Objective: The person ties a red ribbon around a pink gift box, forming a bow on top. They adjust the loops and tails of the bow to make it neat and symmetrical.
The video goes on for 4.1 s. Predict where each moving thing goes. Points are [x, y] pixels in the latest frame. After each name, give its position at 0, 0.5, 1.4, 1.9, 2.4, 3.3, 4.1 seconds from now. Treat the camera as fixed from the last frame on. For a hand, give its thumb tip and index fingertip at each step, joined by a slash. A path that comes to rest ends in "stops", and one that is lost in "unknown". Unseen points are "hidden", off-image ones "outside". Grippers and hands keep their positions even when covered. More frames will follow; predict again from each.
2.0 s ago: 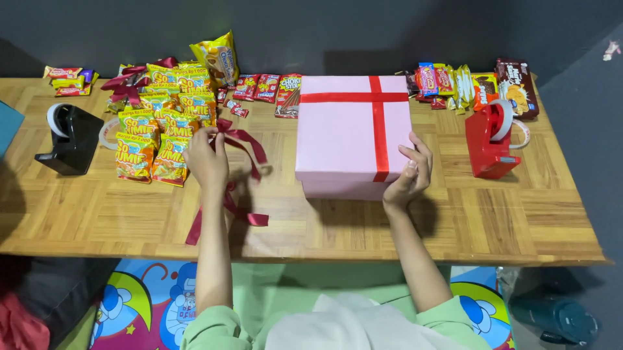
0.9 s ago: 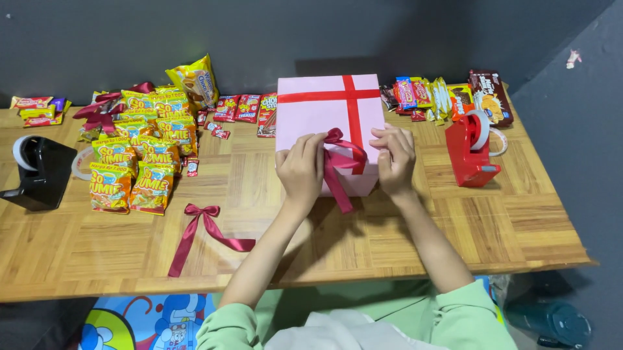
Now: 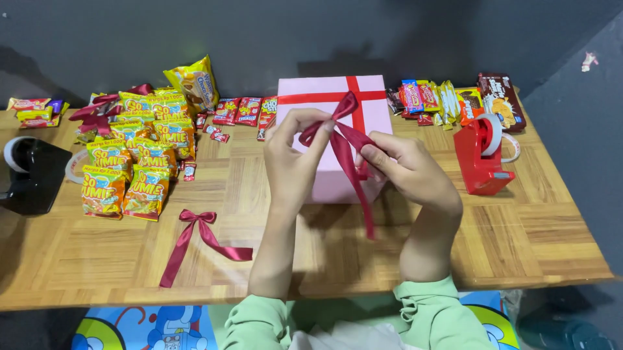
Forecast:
large maroon satin ribbon bow: [334, 121] [262, 103] [359, 153] [351, 149] [354, 148] [366, 134] [357, 157]
left hand: [335, 125]/[330, 117] [257, 96]/[246, 93] [349, 152]/[348, 134] [343, 133]/[339, 138] [348, 142]/[351, 133] [360, 149]/[361, 141] [353, 156]/[359, 146]
right hand: [358, 148]/[366, 173] [367, 173]/[364, 181] [360, 160]/[372, 177] [361, 157]/[356, 159] [365, 150]/[361, 157] [364, 139]/[362, 146] [356, 153]/[355, 165]

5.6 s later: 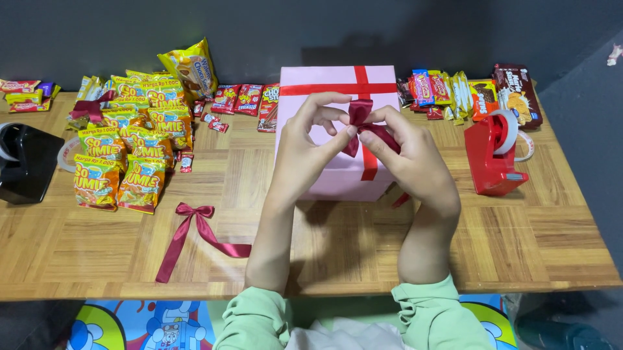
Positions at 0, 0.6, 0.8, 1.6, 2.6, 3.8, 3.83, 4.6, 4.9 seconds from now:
large maroon satin ribbon bow: [358, 125] [370, 129] [374, 128] [368, 128] [361, 131] [367, 135] [368, 137] [380, 137] [370, 145]
left hand: [357, 129]/[351, 97] [379, 186]/[364, 75] [375, 185]/[362, 79] [373, 155]/[363, 91] [362, 128]/[362, 122] [363, 159]/[371, 126] [363, 160]/[372, 128] [365, 148]/[371, 115] [358, 151]/[358, 118]
right hand: [361, 130]/[355, 123] [377, 124]/[367, 129] [383, 123]/[372, 126] [373, 124]/[368, 140] [368, 130]/[359, 134] [398, 101]/[390, 89] [395, 104]/[387, 91] [390, 113]/[392, 100] [380, 125]/[369, 117]

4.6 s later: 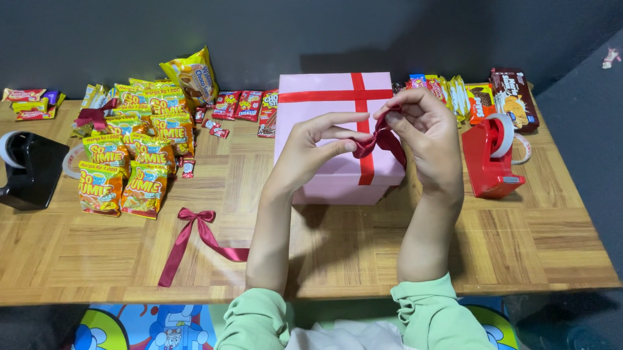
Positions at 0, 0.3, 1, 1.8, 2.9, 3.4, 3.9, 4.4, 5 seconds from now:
large maroon satin ribbon bow: [378, 137] [368, 144] [355, 153] [362, 144] [356, 129] [353, 148] [362, 141] [360, 135] [355, 135]
left hand: [362, 148]/[368, 115] [356, 150]/[356, 119] [367, 175]/[362, 136] [365, 158]/[364, 131] [326, 125]/[334, 92] [338, 160]/[357, 113] [354, 175]/[358, 114] [364, 166]/[361, 110] [357, 140]/[355, 123]
right hand: [387, 113]/[389, 101] [377, 124]/[366, 117] [357, 164]/[378, 153] [366, 138]/[380, 124] [365, 136]/[366, 155] [362, 148]/[363, 172] [370, 140]/[373, 161] [369, 136]/[371, 158] [355, 144]/[370, 168]

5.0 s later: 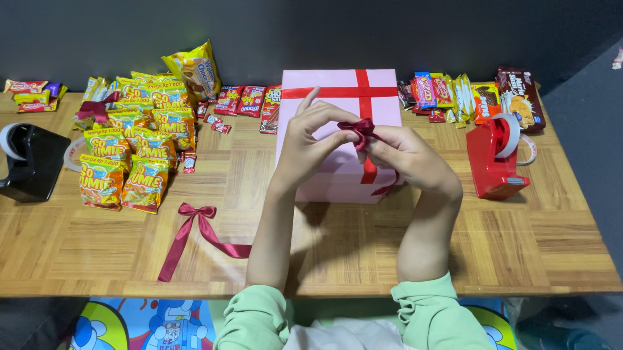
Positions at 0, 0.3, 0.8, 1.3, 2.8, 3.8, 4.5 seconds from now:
large maroon satin ribbon bow: [362, 131] [365, 133] [352, 105] [358, 90] [350, 121] [345, 122] [347, 126]
left hand: [364, 137]/[362, 120] [367, 139]/[365, 120] [350, 112]/[343, 75] [358, 114]/[344, 80] [340, 174]/[345, 83] [352, 142]/[339, 98] [353, 136]/[345, 118]
right hand: [361, 141]/[376, 165] [361, 136]/[372, 160] [367, 124]/[363, 135] [370, 107]/[368, 114] [367, 122]/[365, 136] [357, 127]/[357, 144] [355, 126]/[357, 145]

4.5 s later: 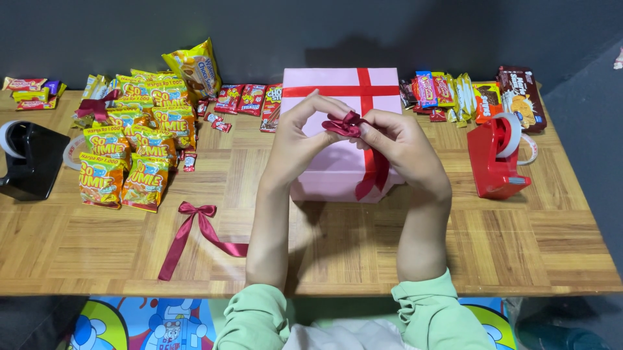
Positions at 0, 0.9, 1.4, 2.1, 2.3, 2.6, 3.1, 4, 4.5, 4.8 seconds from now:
large maroon satin ribbon bow: [348, 124] [349, 125] [348, 117] [366, 97] [355, 103] [347, 105] [361, 117] [360, 119] [360, 121] [360, 128]
left hand: [354, 135]/[347, 116] [356, 133]/[344, 103] [354, 121]/[337, 80] [356, 125]/[335, 73] [365, 123]/[350, 81] [350, 110]/[337, 77] [362, 124]/[358, 108] [364, 126]/[356, 96] [361, 123]/[357, 104] [360, 132]/[359, 111]
right hand: [356, 124]/[358, 143] [351, 131]/[353, 142] [344, 136]/[332, 120] [366, 112]/[362, 133] [354, 118]/[352, 133] [345, 127]/[350, 122] [365, 121]/[370, 103] [361, 121]/[362, 112] [362, 121]/[363, 113] [362, 121]/[362, 117]

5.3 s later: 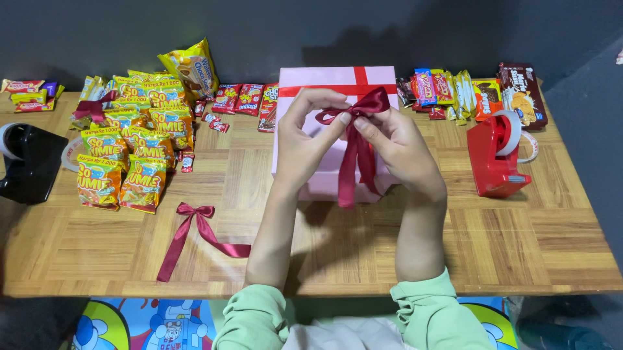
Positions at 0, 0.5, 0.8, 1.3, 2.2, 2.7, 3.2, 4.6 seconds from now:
large maroon satin ribbon bow: [353, 112] [348, 110] [335, 100] [330, 102] [325, 101] [310, 92] [254, 85] [359, 84]
left hand: [351, 114]/[343, 97] [354, 116]/[344, 89] [339, 104]/[316, 77] [336, 105]/[298, 93] [329, 107]/[299, 81] [311, 98]/[287, 79] [255, 87]/[237, 83] [356, 80]/[348, 67]
right hand: [350, 120]/[337, 113] [350, 119]/[342, 125] [339, 117]/[336, 128] [333, 124]/[336, 139] [326, 125]/[328, 137] [304, 145]/[314, 152] [322, 146]/[324, 155] [369, 100]/[367, 78]

